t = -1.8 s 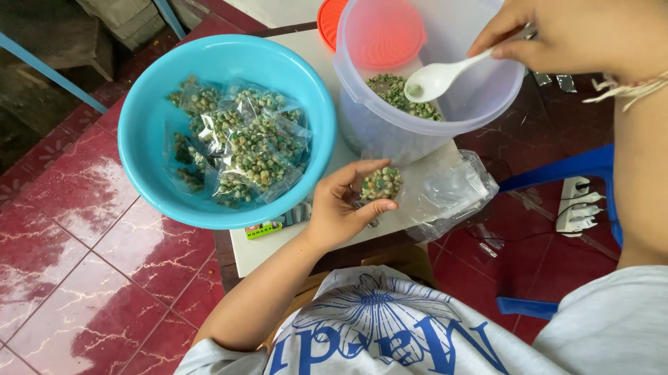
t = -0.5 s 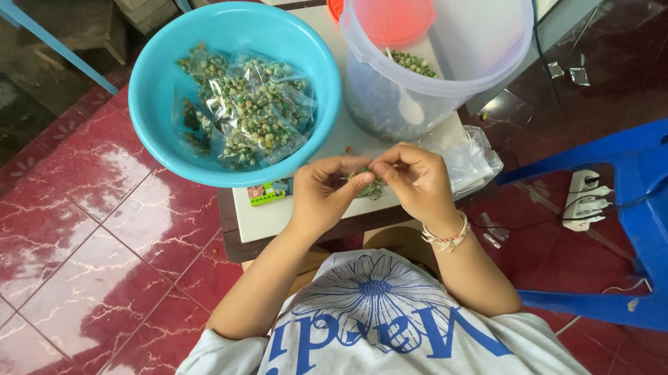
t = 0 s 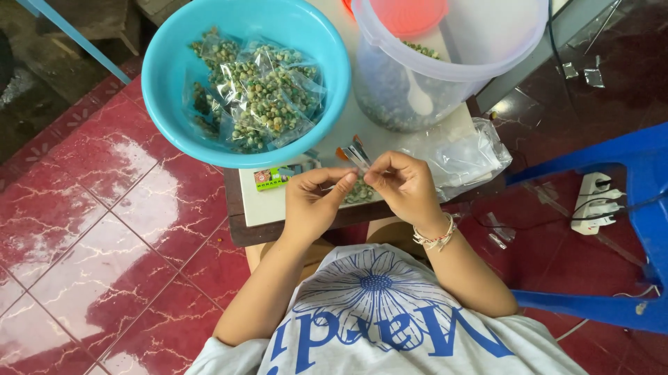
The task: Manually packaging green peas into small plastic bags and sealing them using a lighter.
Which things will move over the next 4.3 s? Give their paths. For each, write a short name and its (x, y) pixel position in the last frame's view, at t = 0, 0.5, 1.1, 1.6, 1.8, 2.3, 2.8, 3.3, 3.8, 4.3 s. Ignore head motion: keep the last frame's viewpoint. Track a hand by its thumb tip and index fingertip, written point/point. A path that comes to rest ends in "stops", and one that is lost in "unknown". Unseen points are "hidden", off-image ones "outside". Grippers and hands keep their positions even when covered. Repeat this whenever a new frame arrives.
small clear plastic bag for peas: (359, 189) (359, 199) (355, 207) (355, 202) (356, 204) (352, 206) (346, 201) (348, 211) (342, 213) (337, 213)
left hand: (353, 175)/(354, 167) (353, 180)/(354, 175) (348, 194)/(351, 190) (344, 183)/(346, 178) (346, 182)/(349, 177) (342, 188)/(349, 183) (339, 187)/(337, 175) (340, 189)/(338, 181) (349, 199)/(340, 190) (349, 201)/(333, 180)
right hand: (366, 171)/(368, 176) (363, 181)/(372, 187) (358, 191)/(358, 186) (357, 177)/(354, 175) (357, 178)/(355, 174) (358, 181)/(354, 184) (353, 185)/(351, 173) (361, 192)/(361, 189) (360, 198)/(361, 197) (356, 201)/(356, 197)

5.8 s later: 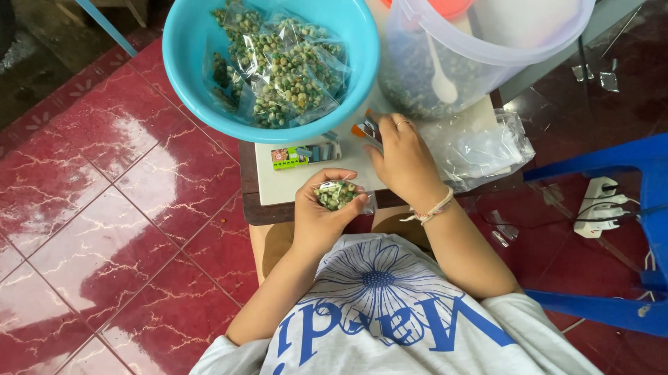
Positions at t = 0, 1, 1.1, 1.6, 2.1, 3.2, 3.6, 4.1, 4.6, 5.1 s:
small clear plastic bag for peas: (338, 195) (345, 197) (344, 196) (352, 199) (354, 203) (344, 192) (348, 196) (344, 186) stops
orange and metal stapler: (369, 130) (398, 173) (400, 176) (384, 187) (377, 186) (382, 187) (379, 190) (383, 172) (387, 134) (378, 130)
left hand: (367, 199)/(356, 178) (369, 205)/(357, 175) (371, 203)/(357, 174) (374, 202)/(362, 171) (372, 202)/(364, 173) (364, 188)/(349, 167) (367, 190)/(356, 171) (356, 185)/(352, 170) (356, 194)/(347, 174) (345, 180)/(345, 165)
right hand: (367, 148)/(379, 126) (375, 175)/(370, 155) (441, 139)/(369, 159) (395, 164)/(384, 194) (387, 164)/(382, 187) (397, 167)/(380, 186) (391, 167)/(381, 190) (403, 156)/(376, 178) (376, 142)/(394, 102) (368, 146)/(383, 105)

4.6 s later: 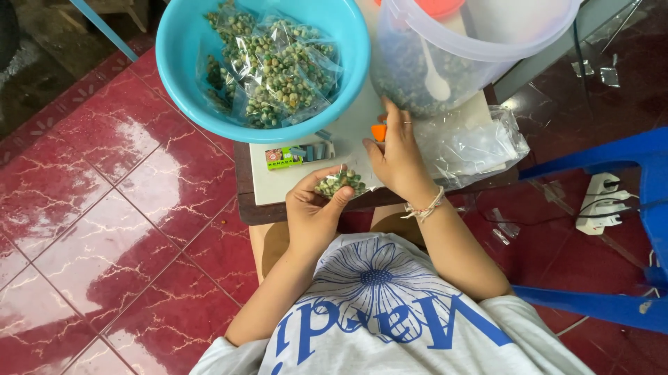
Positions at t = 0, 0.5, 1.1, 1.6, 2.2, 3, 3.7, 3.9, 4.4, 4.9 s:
pack of empty clear plastic bags: (477, 146) (477, 146) (477, 146) (477, 146) (477, 146) (477, 146) (487, 139) (491, 138) (490, 140) (492, 130)
left hand: (349, 192)/(340, 172) (337, 178)/(337, 164) (330, 173)/(333, 164) (349, 179)/(342, 165) (341, 182)/(328, 160) (350, 181)/(342, 173) (418, 176)/(429, 169) (429, 175)/(447, 162) (439, 171)/(443, 167) (434, 194)/(441, 148)
right hand: (369, 140)/(386, 101) (362, 144)/(375, 104) (338, 192)/(343, 156) (359, 175)/(361, 168) (340, 173)/(345, 163) (422, 113)/(412, 97) (469, 158)/(470, 137) (469, 162)/(473, 136) (478, 170)/(474, 156) (508, 151)/(499, 146)

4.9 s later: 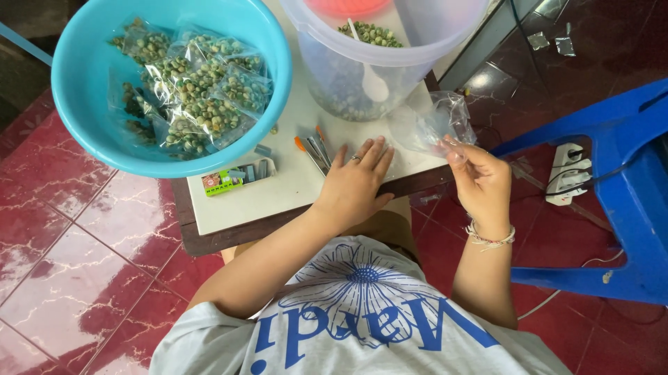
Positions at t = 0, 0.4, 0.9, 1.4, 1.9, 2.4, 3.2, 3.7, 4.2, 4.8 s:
white plastic spoon: (368, 71) (368, 71) (368, 71) (368, 71) (368, 71) (368, 71) (368, 71) (368, 71) (369, 70) (388, 89)
pack of empty clear plastic bags: (432, 130) (431, 129) (425, 138) (421, 142) (422, 148) stops
small clear plastic bag for peas: hidden hidden hidden (397, 150) (398, 148) (362, 200) (337, 215) (313, 207) (315, 181) (307, 168)
left hand: (389, 198)/(390, 151) (375, 186)/(384, 169) (333, 184)/(338, 180) (376, 154)/(384, 157) (368, 149)/(368, 141) (348, 197)/(345, 177) (341, 210)/(327, 186) (324, 202)/(305, 178) (320, 178)/(292, 195) (304, 175)/(304, 177)
right hand: (450, 150)/(442, 146) (445, 151)/(438, 146) (410, 171)/(405, 163) (408, 186)/(420, 165) (428, 164)/(431, 152) (384, 185)/(383, 188) (349, 208)/(356, 183) (350, 195)/(355, 182) (376, 7)/(373, 6) (387, 39)/(378, 38)

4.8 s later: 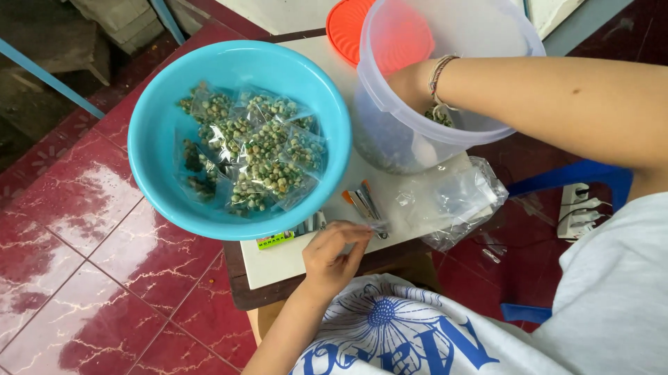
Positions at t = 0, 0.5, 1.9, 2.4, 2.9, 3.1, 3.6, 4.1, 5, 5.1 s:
white plastic spoon: (420, 139) (397, 98) (488, 96) (451, 208) (423, 219) (411, 197) (410, 201) (446, 88) (430, 112) (441, 90)
small clear plastic bag for peas: (371, 228) (370, 228) (389, 261) (399, 275) (405, 271) (388, 240) (383, 242) (360, 229) stops
left hand: (368, 235)/(368, 237) (372, 237)/(355, 229) (392, 261)/(369, 259) (408, 273)/(383, 267) (403, 255)/(392, 234) (399, 265)/(387, 219) (398, 261)/(392, 214) (374, 245)/(366, 211) stops
right hand: (427, 99)/(416, 96) (422, 73)/(400, 82) (560, 83)/(533, 81) (519, 193)/(485, 193) (497, 202)/(451, 209) (498, 186)/(446, 186) (504, 182)/(447, 183) (478, 80)/(469, 85) (471, 94)/(460, 102) (482, 76)/(468, 81)

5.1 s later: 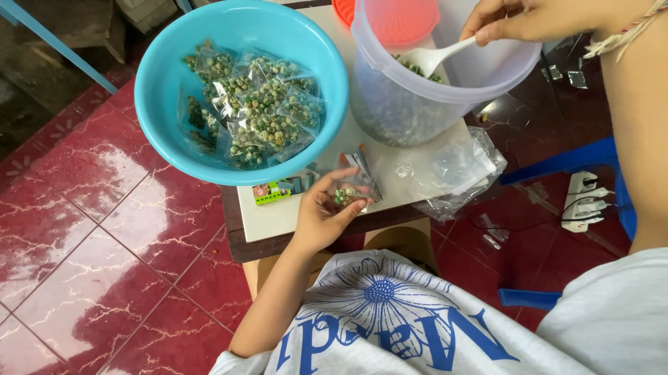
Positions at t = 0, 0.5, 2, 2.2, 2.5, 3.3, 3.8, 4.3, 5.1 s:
white plastic spoon: (438, 55) (471, 51) (404, 162) (406, 149) (394, 159) (406, 102) (414, 93) (405, 103) hidden
small clear plastic bag for peas: (352, 190) (359, 198) (368, 196) (368, 194) (366, 197) (347, 187) stops
left hand: (364, 203)/(358, 173) (382, 217)/(375, 171) (386, 221)/(380, 179) (386, 222)/(377, 177) (385, 219)/(377, 177) (364, 207)/(356, 173) stops
right hand: (478, 37)/(464, 43) (612, 42)/(577, 47) (464, 134)/(422, 135) (479, 120)/(430, 115) (459, 130)/(414, 131) (439, 72)/(435, 88) (444, 67)/(432, 74) (438, 75)/(423, 88) unknown

